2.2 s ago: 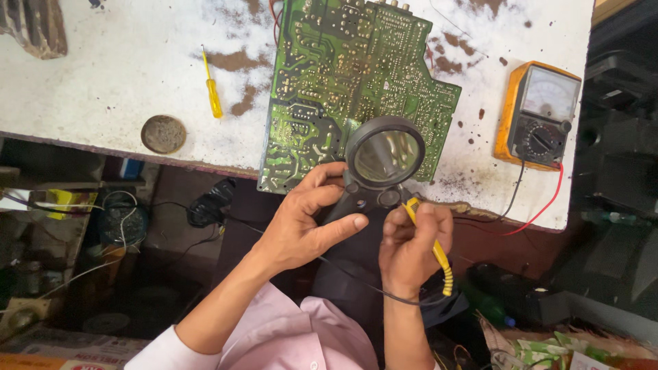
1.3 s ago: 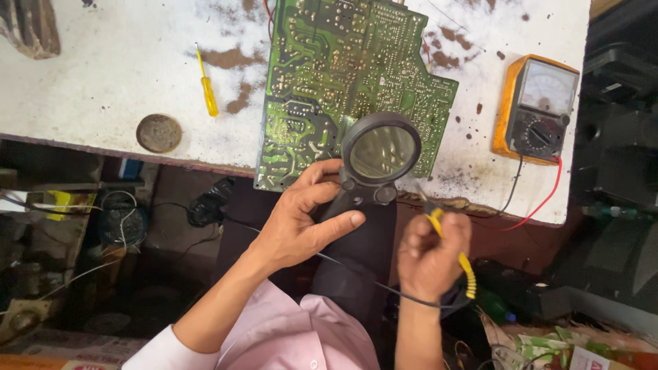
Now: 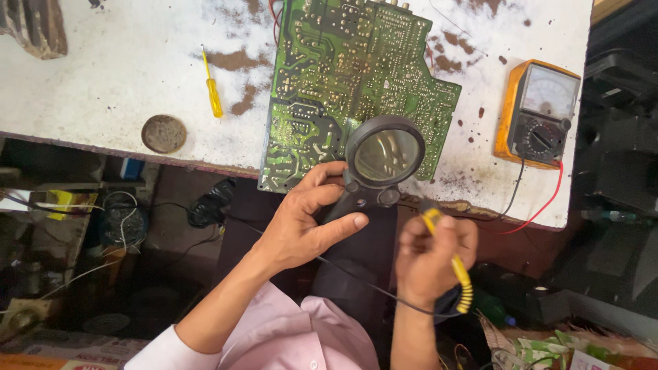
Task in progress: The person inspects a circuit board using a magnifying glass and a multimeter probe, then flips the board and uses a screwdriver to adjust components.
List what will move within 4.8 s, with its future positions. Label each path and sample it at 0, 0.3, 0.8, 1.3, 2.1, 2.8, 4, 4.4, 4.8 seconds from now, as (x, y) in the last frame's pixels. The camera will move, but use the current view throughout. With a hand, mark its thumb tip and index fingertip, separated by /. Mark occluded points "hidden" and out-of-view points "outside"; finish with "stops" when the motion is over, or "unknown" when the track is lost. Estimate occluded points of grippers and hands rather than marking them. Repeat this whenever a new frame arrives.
yellow-handled soldering iron: (434, 221) (465, 239) (421, 210) (419, 208) (417, 210) (455, 233) (425, 205) stops
right hand: (449, 222)/(440, 232) (486, 234)/(469, 239) (438, 205)/(430, 208) (437, 201)/(429, 209) (434, 206)/(425, 213) (474, 231)/(459, 241) (442, 197)/(434, 205) (443, 196)/(434, 206) (439, 200)/(433, 211)

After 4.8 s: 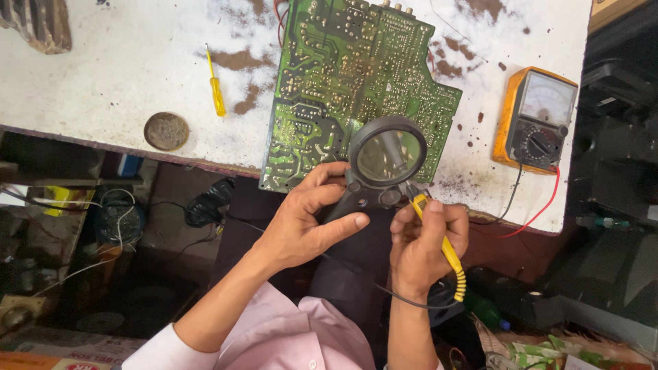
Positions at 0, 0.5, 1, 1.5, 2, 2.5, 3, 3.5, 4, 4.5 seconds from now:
yellow-handled soldering iron: (423, 208) (422, 207) (424, 209) (420, 209) (470, 246) (441, 213) (428, 205) stops
right hand: (438, 203)/(431, 214) (440, 202)/(432, 212) (442, 201)/(436, 207) (438, 202)/(430, 212) (488, 243)/(473, 250) (458, 214)/(454, 213) (445, 197)/(440, 204) (447, 203)/(439, 209) stops

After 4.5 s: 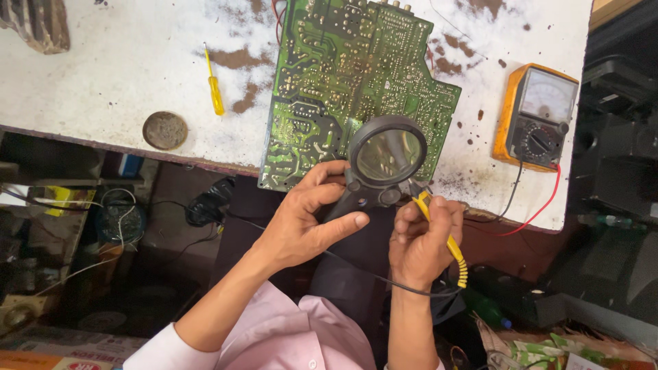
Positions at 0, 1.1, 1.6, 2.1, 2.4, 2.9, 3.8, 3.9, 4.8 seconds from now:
yellow-handled soldering iron: (424, 206) (468, 243) (427, 208) (423, 207) (425, 209) (422, 204) (420, 217) stops
right hand: (443, 200)/(436, 208) (486, 241)/(472, 244) (445, 203)/(438, 207) (439, 199)/(433, 205) (443, 205)/(437, 214) (440, 199)/(434, 206) (418, 217)/(428, 211) (418, 215)/(426, 209) (416, 209)/(424, 211)

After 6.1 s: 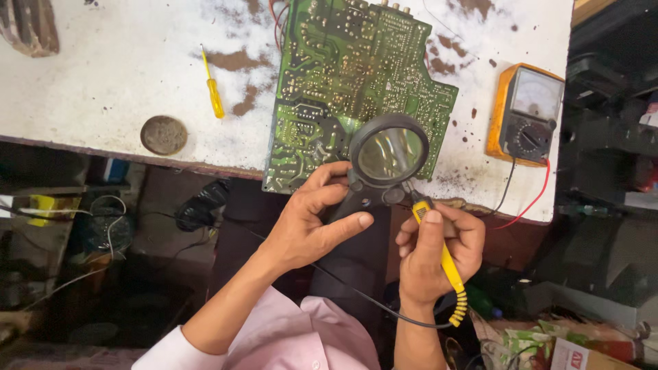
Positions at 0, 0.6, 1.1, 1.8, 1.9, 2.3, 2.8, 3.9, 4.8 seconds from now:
yellow-handled soldering iron: (424, 215) (439, 202) (437, 199) (461, 217) (461, 219) (468, 245) (438, 203) (426, 200) (432, 198)
right hand: (434, 215)/(440, 212) (454, 191)/(452, 216) (452, 187)/(451, 215) (484, 209)/(477, 228) (483, 214)/(477, 232) (485, 240)/(471, 249) (457, 198)/(449, 199) (440, 186)/(430, 203) (450, 189)/(438, 194)

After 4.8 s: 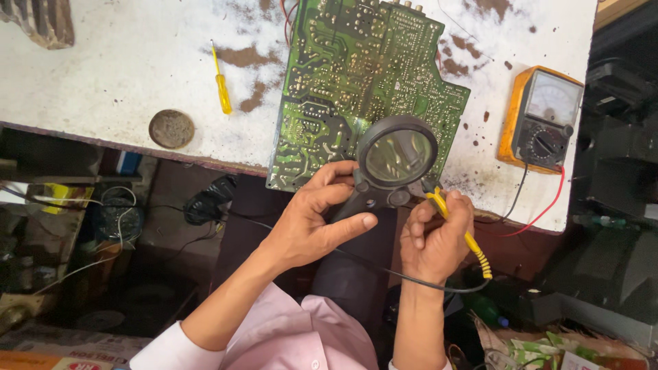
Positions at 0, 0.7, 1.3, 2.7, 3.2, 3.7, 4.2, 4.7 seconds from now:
yellow-handled soldering iron: (439, 201) (446, 202) (441, 200) (449, 205) (443, 199) (444, 201) (473, 244) (440, 215)
right hand: (459, 193)/(446, 198) (468, 196)/(457, 198) (459, 192)/(449, 197) (475, 202)/(461, 210) (463, 193)/(452, 198) (462, 192)/(456, 207) (491, 239)/(477, 246) (460, 210)/(451, 214)

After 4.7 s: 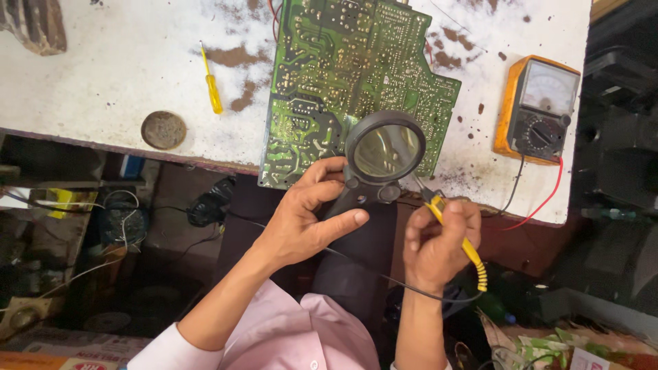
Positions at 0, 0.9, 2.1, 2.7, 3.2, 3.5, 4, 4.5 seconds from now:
yellow-handled soldering iron: (438, 210) (424, 203) (432, 206) (432, 198) stops
right hand: (458, 205)/(449, 209) (447, 198)/(436, 207) (454, 202)/(444, 207) (453, 192)/(445, 197) stops

